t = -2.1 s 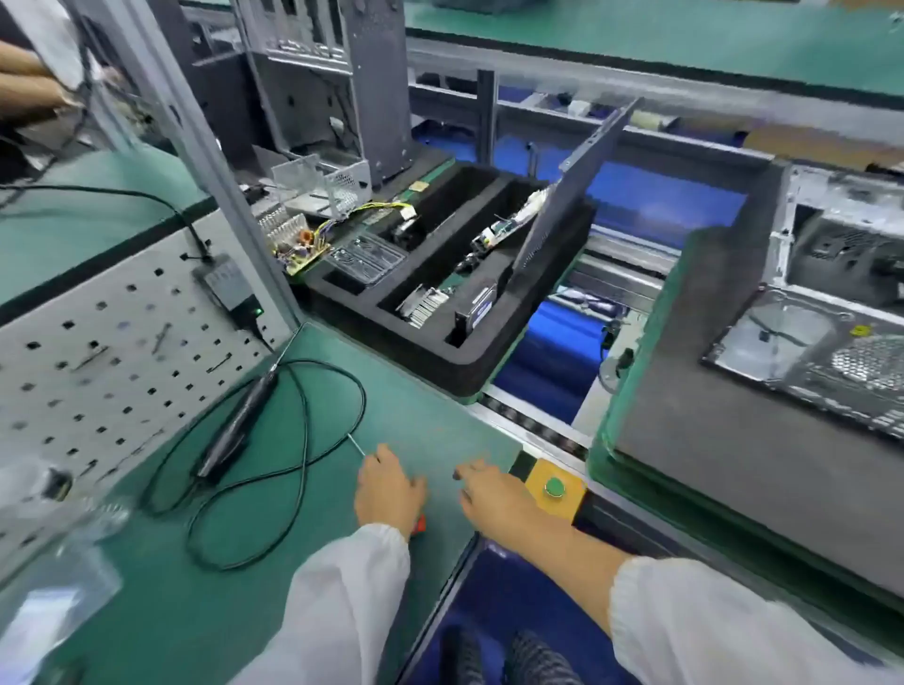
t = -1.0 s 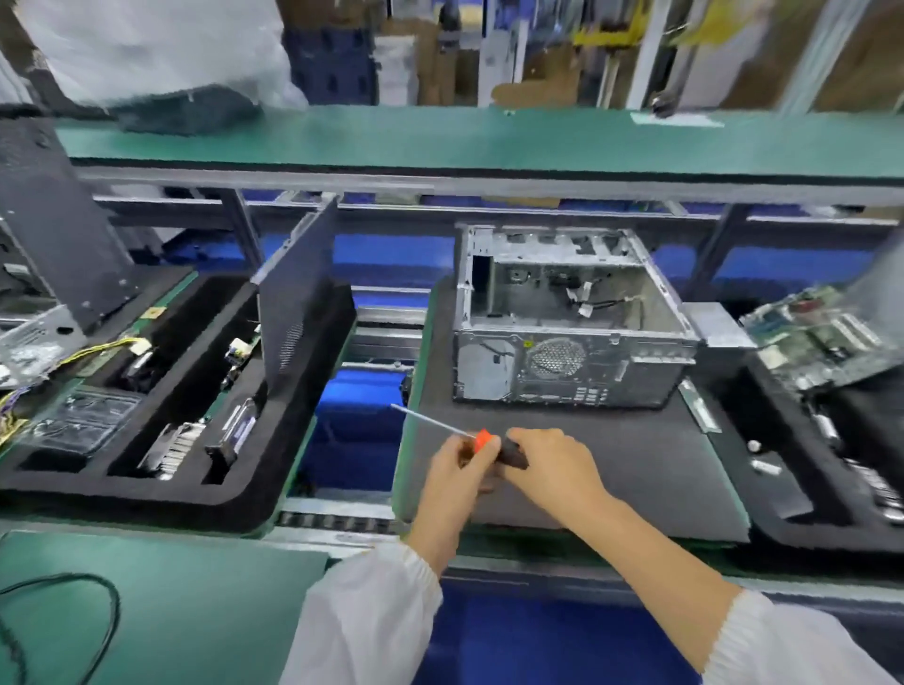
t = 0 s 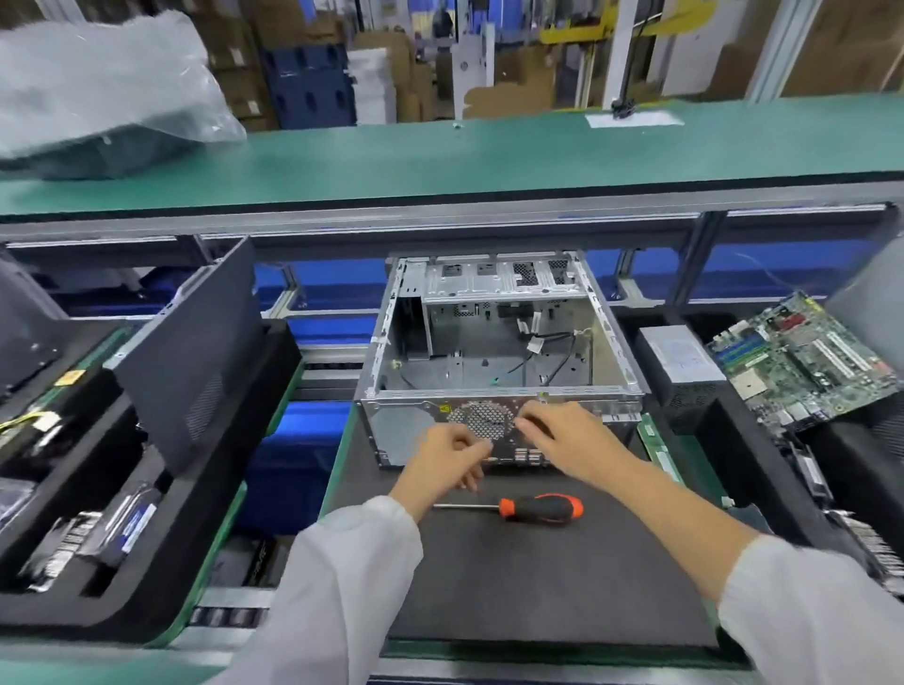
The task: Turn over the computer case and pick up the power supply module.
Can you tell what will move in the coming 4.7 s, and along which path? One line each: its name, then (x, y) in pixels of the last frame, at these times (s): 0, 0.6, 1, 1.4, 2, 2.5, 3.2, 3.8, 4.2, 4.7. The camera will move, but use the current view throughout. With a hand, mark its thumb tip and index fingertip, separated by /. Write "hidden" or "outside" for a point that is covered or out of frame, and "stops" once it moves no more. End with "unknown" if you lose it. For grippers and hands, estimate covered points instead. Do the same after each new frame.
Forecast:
open computer case: (497, 353) (501, 359) (502, 362) (500, 363) (500, 305) (499, 300) (497, 284) (491, 286) stops
left hand: (487, 444)/(482, 460) (402, 341)/(397, 294) (400, 334)/(385, 328) (390, 339)/(386, 332) (387, 297)/(385, 292) (378, 307)/(378, 302) (378, 314)/(381, 302) (378, 322)/(373, 287) (376, 324)/(368, 290) (386, 329)/(380, 325)
right hand: (516, 420)/(521, 432) (581, 336)/(604, 303) (589, 327)/(601, 325) (591, 327)/(590, 321) (603, 301)/(605, 289) (607, 304)/(606, 289) (609, 308)/(610, 276) (588, 320)/(620, 297) (581, 379)/(593, 380) (579, 419)/(595, 413)

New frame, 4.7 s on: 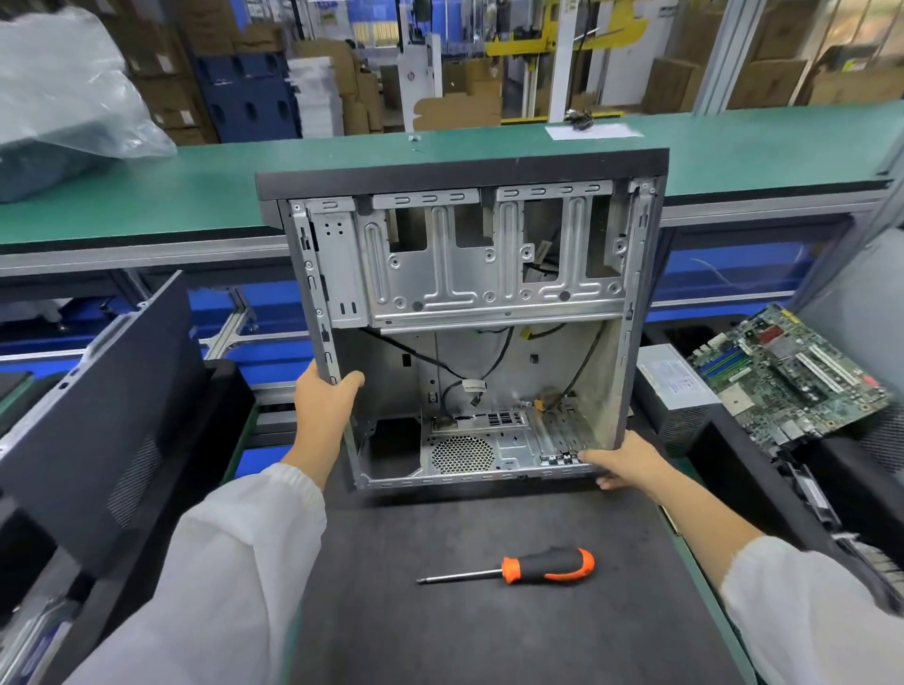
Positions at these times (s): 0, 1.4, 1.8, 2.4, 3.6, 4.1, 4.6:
open computer case: (473, 322) (477, 317) (468, 310) (486, 310) (459, 305) stops
left hand: (356, 376)/(350, 373) (353, 398)/(342, 400) (358, 394)/(346, 398) (361, 389)/(362, 370) (386, 456)/(370, 468) (535, 456)/(546, 466) (638, 413)/(638, 410)
right hand: (577, 458)/(592, 449) (591, 429)/(606, 418) (588, 409)/(595, 403) (586, 405)/(594, 393) (556, 442)/(575, 450) (613, 443)/(613, 461) (667, 407)/(710, 372)

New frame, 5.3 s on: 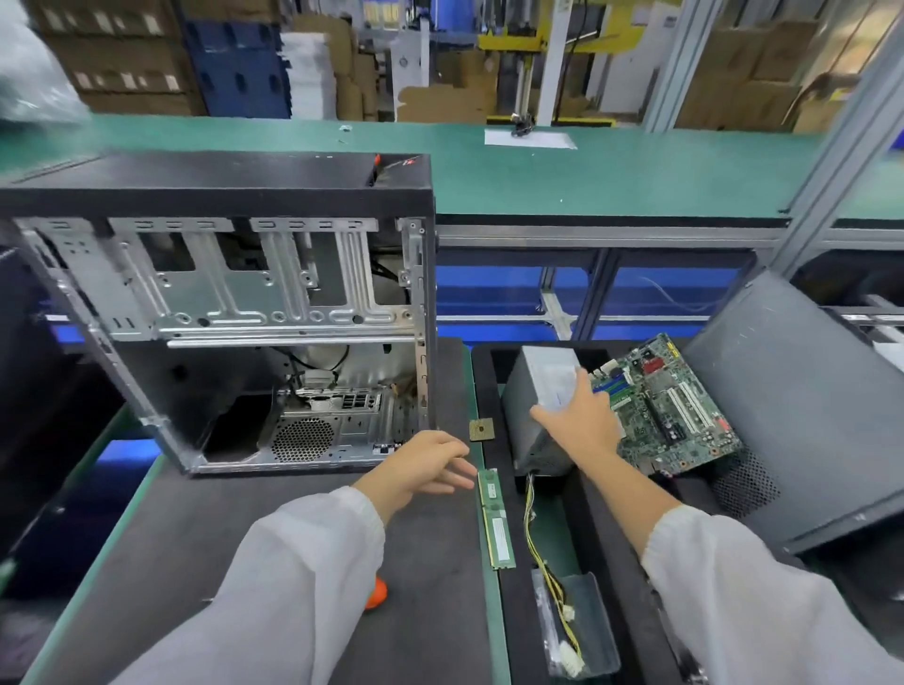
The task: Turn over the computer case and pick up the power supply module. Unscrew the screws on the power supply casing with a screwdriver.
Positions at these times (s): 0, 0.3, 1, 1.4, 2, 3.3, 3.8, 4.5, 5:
orange and black screwdriver: (376, 592) (376, 592) (376, 592) (376, 592) (356, 578) (430, 550) (386, 456) (305, 421) (298, 431)
gray power supply module: (544, 410) (550, 418) (289, 538) (206, 546) (209, 526) (294, 590) (300, 597) (313, 592) (306, 596)
left hand: (463, 445)/(472, 451) (441, 470)/(448, 476) (210, 454)/(282, 504) (135, 536)/(190, 547) (138, 521)/(179, 528) (318, 662)/(333, 541) (272, 535)/(265, 523) (277, 525)/(284, 506) (264, 533)/(279, 502)
right hand: (532, 407)/(579, 368) (543, 420)/(588, 375) (340, 629)/(265, 541) (346, 502)/(262, 474) (338, 620)/(361, 576) (335, 537)/(356, 536) (299, 395)/(308, 421) (227, 383)/(233, 386) (220, 397)/(225, 398)

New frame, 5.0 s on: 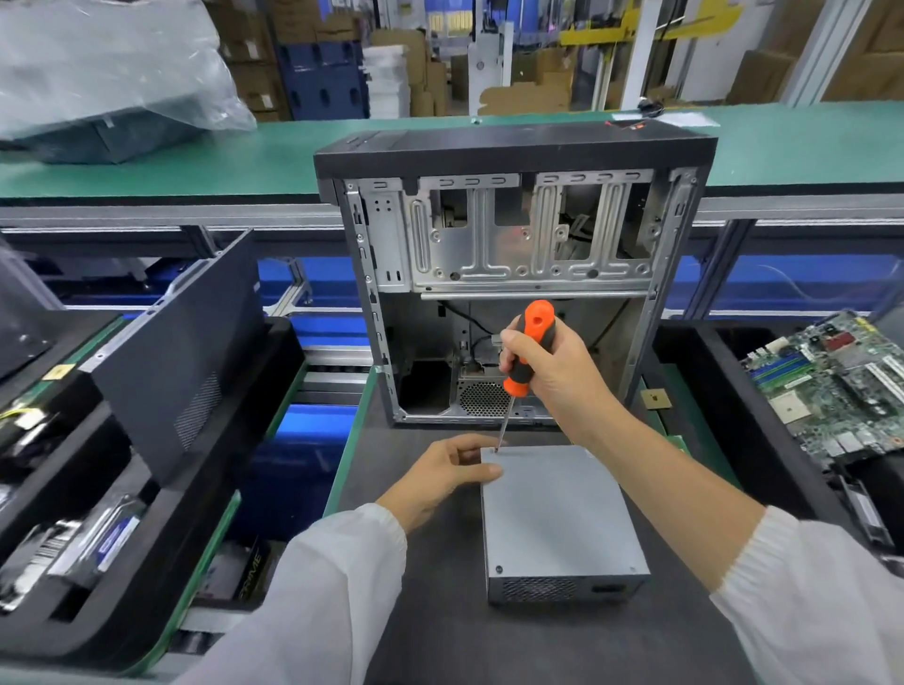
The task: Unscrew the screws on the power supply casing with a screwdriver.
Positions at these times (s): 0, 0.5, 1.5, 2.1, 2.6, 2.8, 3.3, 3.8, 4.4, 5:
orange and black screwdriver: (518, 381) (505, 387) (490, 382) (488, 381) (498, 379) (497, 378) (496, 378) (499, 382) (498, 381) (505, 384)
left hand: (502, 468)/(505, 444) (489, 454)/(504, 443) (497, 446)/(505, 437) (492, 423)/(497, 401) (501, 414)/(508, 411) (503, 399)/(516, 389) (500, 399)/(513, 392) (505, 404)/(510, 396) (504, 404)/(512, 396) (507, 403)/(517, 395)
right hand: (502, 334)/(504, 336) (500, 335)/(502, 340) (472, 337)/(482, 343) (459, 338)/(486, 327) (458, 341)/(521, 339) (501, 355)/(489, 352) (487, 358)/(493, 348) (476, 347)/(500, 347) (491, 356)/(497, 348) (502, 369)/(504, 355)

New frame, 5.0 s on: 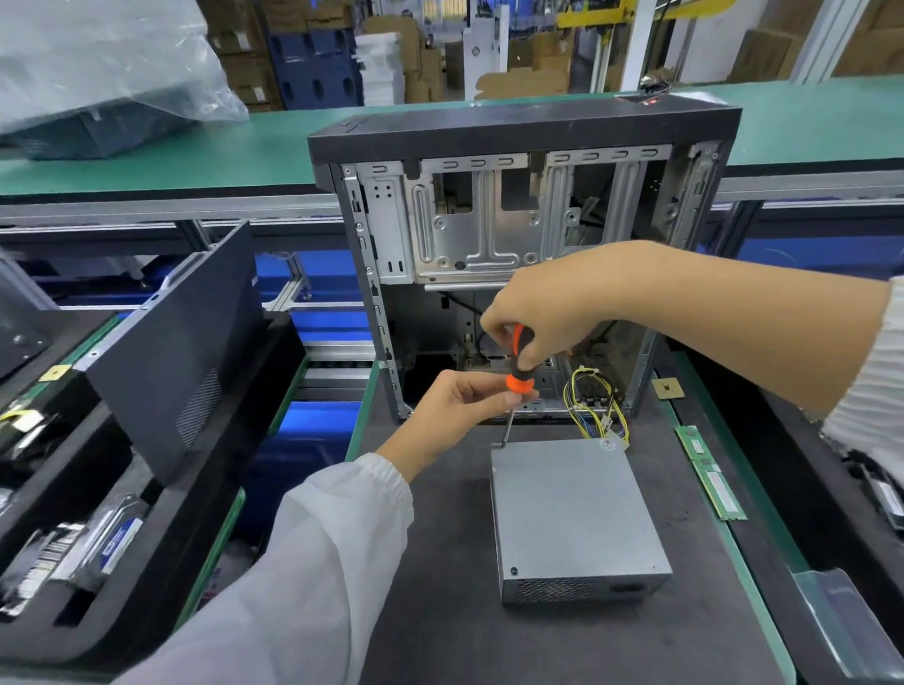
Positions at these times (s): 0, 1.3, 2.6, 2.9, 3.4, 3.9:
orange and black screwdriver: (521, 377) (506, 372) (504, 369) (502, 368) (509, 368) (512, 369)
left hand: (519, 396)/(529, 388) (517, 396)/(505, 394) (511, 390)/(522, 384) (510, 390)/(521, 391) (511, 393)/(522, 391) (507, 447)/(508, 439)
right hand: (514, 362)/(516, 347) (457, 310)/(514, 311) (463, 328)/(515, 323) (472, 349)/(488, 330) (467, 350)/(495, 333) (527, 344)/(500, 350)

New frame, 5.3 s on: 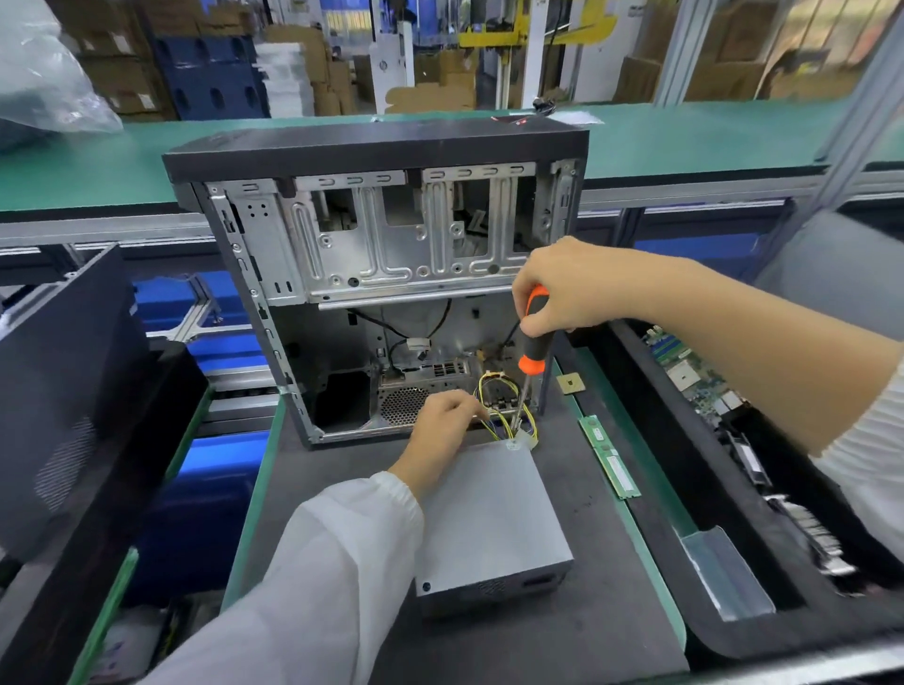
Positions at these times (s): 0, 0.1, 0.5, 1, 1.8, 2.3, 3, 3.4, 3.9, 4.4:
orange and black screwdriver: (533, 360) (535, 364) (535, 373) (533, 372) (529, 371) (526, 365) (525, 367) (521, 371) (526, 366) (518, 373)
left hand: (473, 410)/(488, 423) (496, 425)/(503, 435) (505, 438)/(518, 435) (503, 440)/(514, 434) (505, 442)/(516, 434) (514, 426)/(516, 422) (516, 424)/(516, 417) (518, 422)/(518, 423) (513, 419)/(516, 410) (511, 412)/(516, 406)
right hand: (518, 326)/(525, 328) (522, 330)/(528, 330) (518, 338)/(525, 338) (518, 336)/(522, 335) (535, 346)/(518, 346) (490, 340)/(523, 321) (498, 323)/(531, 323) (510, 353)/(508, 341) (493, 343)/(525, 326) (527, 353)/(501, 351)

